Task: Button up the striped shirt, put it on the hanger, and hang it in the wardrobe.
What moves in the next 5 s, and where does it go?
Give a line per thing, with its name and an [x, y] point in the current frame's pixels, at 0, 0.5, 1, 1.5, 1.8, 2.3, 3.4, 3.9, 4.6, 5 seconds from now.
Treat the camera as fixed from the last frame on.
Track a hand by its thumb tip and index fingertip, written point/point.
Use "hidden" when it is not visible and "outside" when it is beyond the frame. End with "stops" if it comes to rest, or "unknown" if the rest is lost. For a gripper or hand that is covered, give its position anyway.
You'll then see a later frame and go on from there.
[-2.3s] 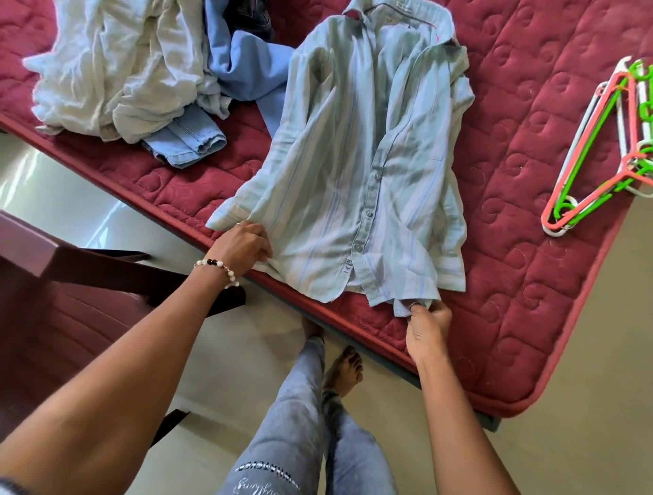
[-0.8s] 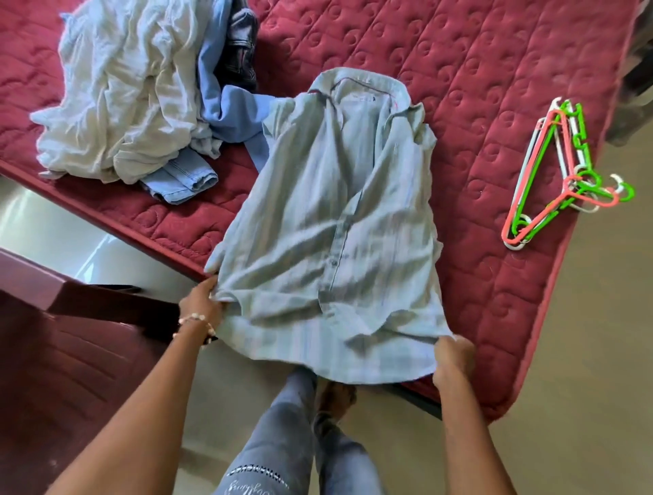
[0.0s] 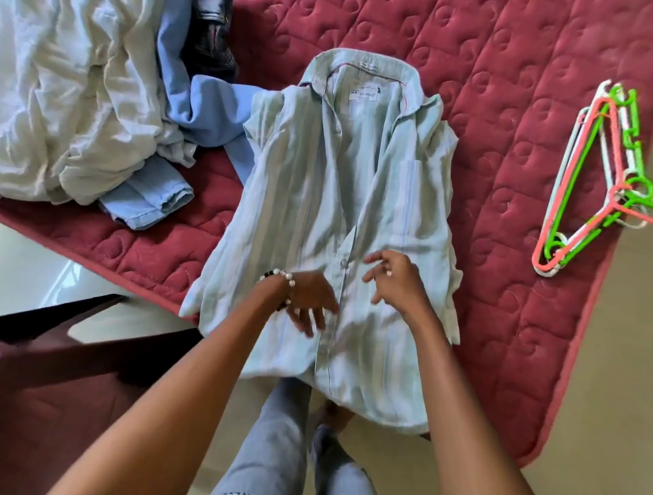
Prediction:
left hand: [324, 291]/[310, 302] [332, 129]/[337, 112] [331, 141]/[332, 138] [348, 121]/[349, 120] [336, 138]/[342, 114] [340, 205]/[340, 207] [350, 200]/[343, 201] [343, 200]/[343, 199] [344, 165]/[343, 168] [353, 164]/[351, 170]
right hand: [383, 274]/[367, 266] [341, 175]/[338, 162] [393, 133]/[407, 142] [422, 65]/[417, 86] [382, 112]/[390, 114] [357, 231]/[357, 223] [349, 215]/[351, 211] [365, 209]/[358, 203] [366, 174]/[369, 175] [359, 168]/[358, 172]

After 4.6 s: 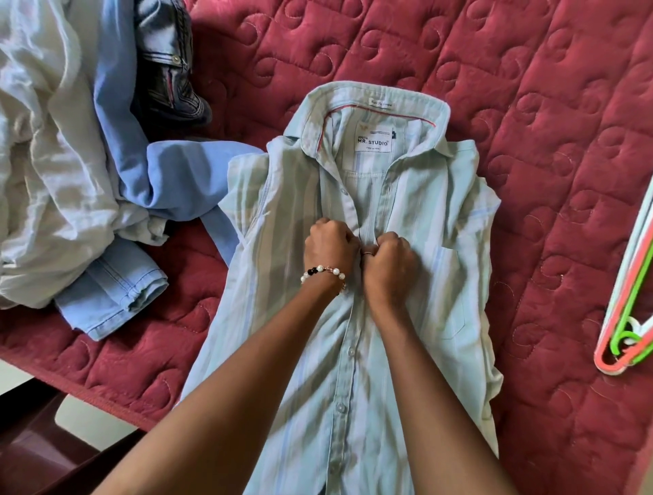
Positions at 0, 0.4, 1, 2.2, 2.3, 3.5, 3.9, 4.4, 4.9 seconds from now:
green striped shirt: [357, 311] [357, 313] [358, 313] [360, 306] [360, 306] [360, 306] [360, 306] [356, 312] [359, 287]
orange plastic hanger: [635, 286] [635, 286] [635, 286] [635, 286] [635, 286] outside outside [431, 143] [392, 20]
left hand: [350, 236]/[348, 236] [361, 235]/[359, 244] [370, 227]/[365, 243] [329, 222]/[328, 177] [333, 210]/[338, 186] [618, 277]/[617, 263] [593, 225]/[610, 214] [338, 146]/[339, 146] [316, 94]/[301, 110]
right hand: [378, 246]/[382, 243] [369, 243]/[367, 246] [368, 237]/[370, 241] [409, 248]/[420, 227] [425, 245]/[425, 229] outside outside [462, 143]/[460, 130] [422, 42]/[419, 33]

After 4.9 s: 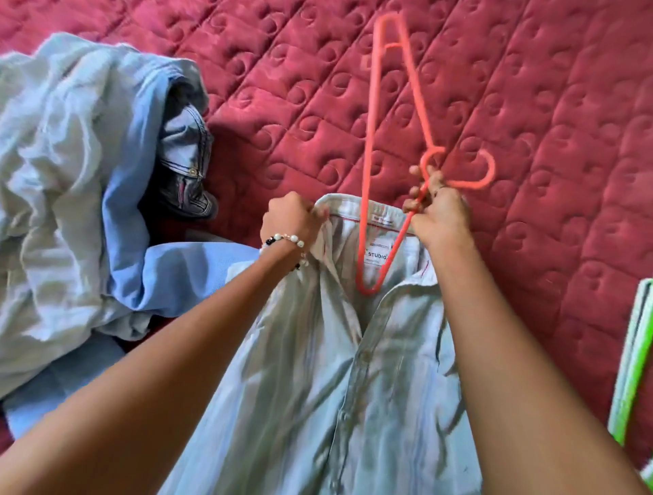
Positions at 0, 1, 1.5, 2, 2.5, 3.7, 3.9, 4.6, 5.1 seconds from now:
green striped shirt: [347, 398] [339, 406] [334, 402] [339, 411] [352, 379] [349, 390] stops
orange plastic hanger: [398, 163] [392, 252] [398, 241] [417, 262] [403, 215] [397, 220] stops
left hand: [322, 207]/[305, 217] [286, 192]/[306, 203] [289, 190]/[295, 192] [304, 190]/[294, 186] [352, 170]/[339, 175] [360, 266]/[359, 268] [367, 266]/[357, 278] [381, 265]/[374, 276] [365, 274]/[359, 270]
right hand: [423, 177]/[421, 172] [420, 225]/[415, 233] [424, 210]/[422, 218] [449, 245]/[444, 255] [406, 194]/[418, 204] [393, 280]/[394, 295] [383, 280]/[382, 289] [380, 284]/[376, 281] [373, 283]/[373, 286]

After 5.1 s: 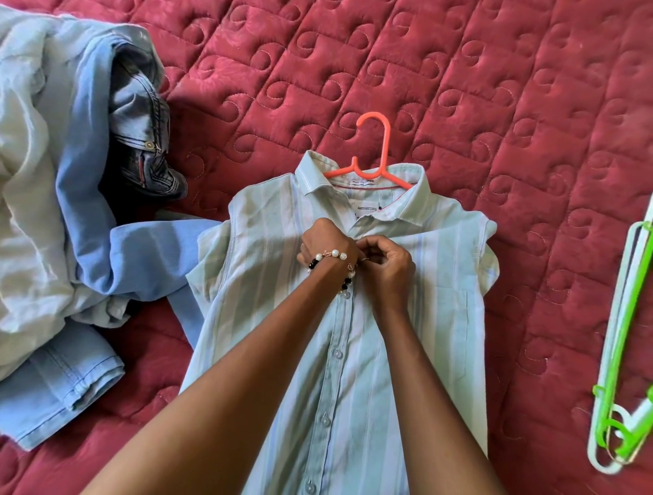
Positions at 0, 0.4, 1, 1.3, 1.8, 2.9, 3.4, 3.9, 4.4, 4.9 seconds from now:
left hand: [344, 241]/[338, 237] [359, 230]/[337, 236] [341, 230]/[345, 232] [333, 198]/[341, 183] [355, 179]/[363, 170] [349, 178]/[357, 170] [363, 203]/[358, 158] [351, 212]/[349, 177] [356, 211]/[347, 175] [354, 201]/[348, 181]
right hand: [351, 248]/[352, 251] [352, 250]/[354, 252] [361, 242]/[356, 249] [399, 229]/[408, 196] [375, 190]/[369, 188] [376, 188]/[369, 184] [363, 197]/[369, 192] [376, 199]/[369, 194] [367, 208]/[364, 209] [355, 210]/[361, 215]

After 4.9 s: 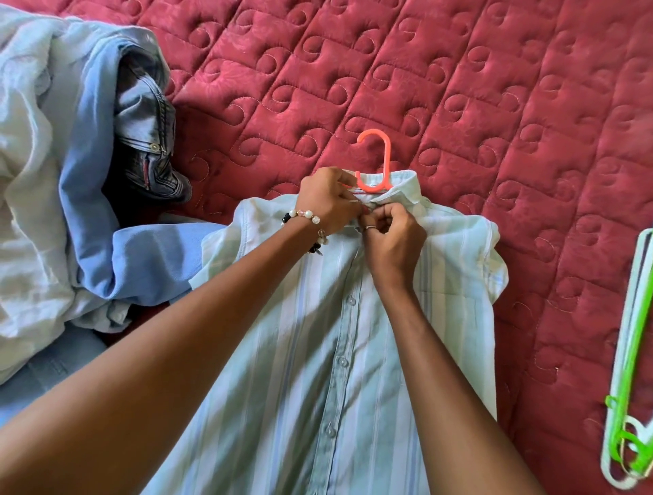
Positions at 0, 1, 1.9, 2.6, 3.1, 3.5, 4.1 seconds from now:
green striped shirt: [344, 365] [347, 365] outside hidden hidden hidden hidden
left hand: [361, 206]/[355, 186] [289, 217]/[268, 196] outside unknown
right hand: [362, 215]/[368, 220] [368, 181]/[382, 176] unknown

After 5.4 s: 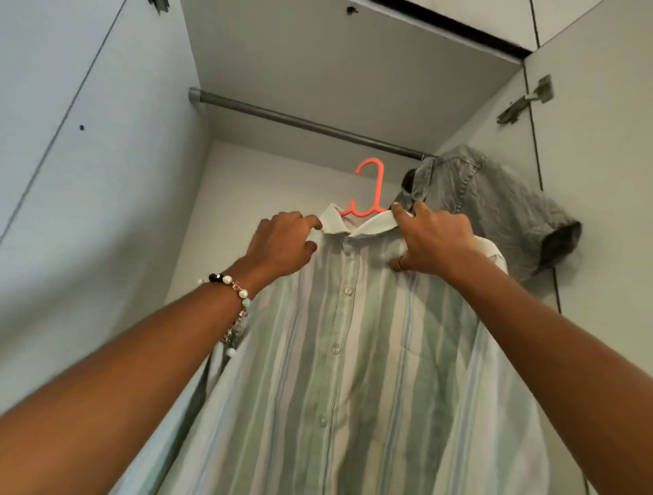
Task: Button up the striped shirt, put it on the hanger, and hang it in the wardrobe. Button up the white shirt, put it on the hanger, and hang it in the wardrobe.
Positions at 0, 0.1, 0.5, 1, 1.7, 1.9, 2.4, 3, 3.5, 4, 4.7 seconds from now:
green striped shirt: [342, 373] [347, 348] [376, 272] [400, 259] [400, 319] [400, 319] [400, 319] hidden hidden hidden hidden
orange plastic hanger: [367, 213] [369, 215] [396, 189] [392, 184] [396, 171] [396, 171] hidden hidden hidden hidden hidden
left hand: [315, 241]/[318, 220] [316, 241]/[323, 219] [330, 221]/[334, 201] [344, 224]/[347, 206] [383, 291]/[386, 266] [411, 328]/[410, 296] outside unknown
right hand: [386, 263]/[395, 200] [389, 252]/[395, 197] [411, 215]/[414, 190] [412, 198]/[411, 178] [457, 261]/[464, 222] [506, 297]/[507, 268] unknown

